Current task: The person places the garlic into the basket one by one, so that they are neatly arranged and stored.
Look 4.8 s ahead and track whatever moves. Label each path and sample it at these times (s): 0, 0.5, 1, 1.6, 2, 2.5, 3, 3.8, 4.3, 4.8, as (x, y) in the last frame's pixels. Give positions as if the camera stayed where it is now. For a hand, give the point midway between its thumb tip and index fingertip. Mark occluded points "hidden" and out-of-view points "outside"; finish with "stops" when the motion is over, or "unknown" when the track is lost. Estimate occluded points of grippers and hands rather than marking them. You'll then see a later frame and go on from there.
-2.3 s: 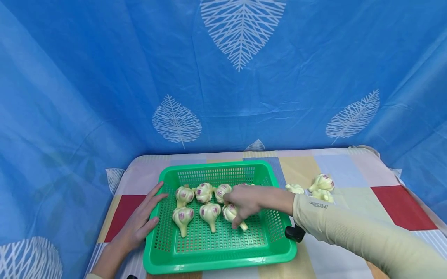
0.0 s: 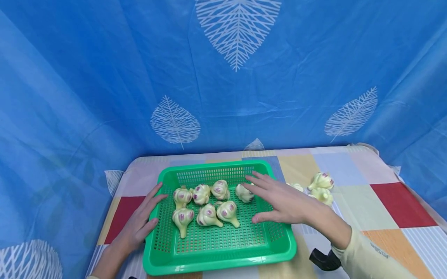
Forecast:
garlic bulb: (322, 196) (322, 196) (322, 196) (322, 196) (322, 196) (322, 196) (322, 193) (325, 194) (323, 192) (292, 200)
right hand: (248, 202) (284, 200) (325, 212) (341, 210) (334, 200) (330, 196) (325, 193) (332, 192) (329, 189) (295, 197)

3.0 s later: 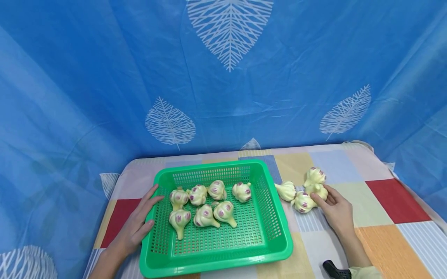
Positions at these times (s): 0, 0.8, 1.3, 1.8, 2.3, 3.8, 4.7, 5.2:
garlic bulb: (317, 191) (321, 192) (319, 190) (288, 199) (262, 204) (246, 203) stops
right hand: (322, 190) (328, 190) (325, 186) (291, 196) (263, 202) (246, 208) (248, 200) (283, 198)

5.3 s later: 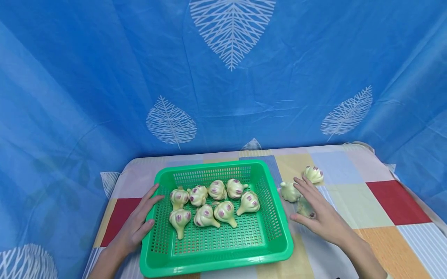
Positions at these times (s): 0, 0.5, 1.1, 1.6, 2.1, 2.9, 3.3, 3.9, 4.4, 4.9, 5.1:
garlic bulb: (305, 207) (305, 207) (305, 207) (305, 207) (305, 206) (309, 206) (301, 204) (267, 206) (227, 218) (200, 228) (194, 232)
right hand: (293, 200) (325, 214) (322, 218) (310, 207) (306, 208) (311, 207) (302, 204) (266, 208) (225, 224) (201, 237) (197, 240)

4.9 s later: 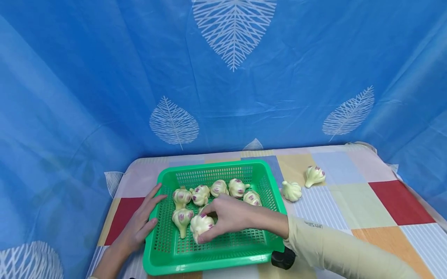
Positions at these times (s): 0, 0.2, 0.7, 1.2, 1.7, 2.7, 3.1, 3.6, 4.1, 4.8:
garlic bulb: (202, 226) (196, 230) (180, 245) (177, 246) (179, 244) stops
right hand: (203, 235) (199, 238) (181, 250) (174, 250) (175, 237) (243, 208) (276, 205) (310, 204) (330, 197) (320, 171)

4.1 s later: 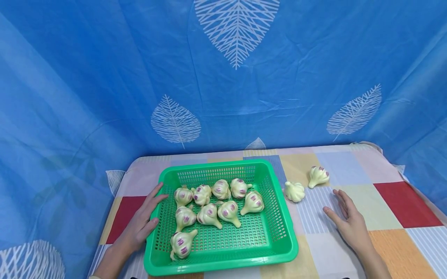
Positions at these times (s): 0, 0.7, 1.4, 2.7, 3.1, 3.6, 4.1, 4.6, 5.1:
garlic bulb: (318, 176) (319, 175) (321, 176) (287, 184) (264, 191) (230, 209) (214, 224) (204, 243) (203, 244)
right hand: (334, 199) (324, 172) (324, 174) (287, 183) (262, 194) (227, 211) (210, 231) (204, 249) (201, 249)

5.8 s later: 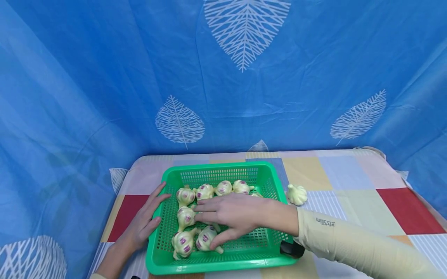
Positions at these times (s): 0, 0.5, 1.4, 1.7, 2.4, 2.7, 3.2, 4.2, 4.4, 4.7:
garlic bulb: (297, 195) (297, 195) (297, 195) (297, 195) (297, 195) (297, 195) (298, 194) (307, 191) (304, 192) (295, 196)
right hand: (204, 233) (235, 213) (303, 205) (315, 209) (308, 200) (301, 194) (297, 193) (309, 191) (305, 191) (296, 195)

